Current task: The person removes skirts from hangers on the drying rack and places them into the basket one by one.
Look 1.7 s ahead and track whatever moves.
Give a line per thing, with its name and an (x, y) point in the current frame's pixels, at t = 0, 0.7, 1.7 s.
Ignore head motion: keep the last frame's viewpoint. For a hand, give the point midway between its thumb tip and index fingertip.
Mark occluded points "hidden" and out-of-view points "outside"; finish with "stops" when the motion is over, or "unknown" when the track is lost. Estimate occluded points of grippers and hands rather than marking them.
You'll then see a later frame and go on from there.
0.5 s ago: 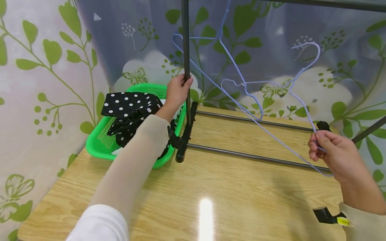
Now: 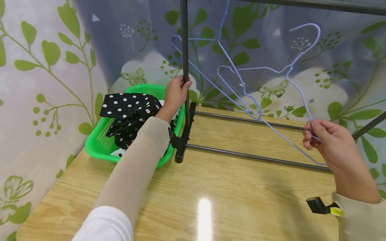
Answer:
light blue wire hanger: (276, 90) (263, 70) hidden
right hand: (302, 127) (288, 106) unknown

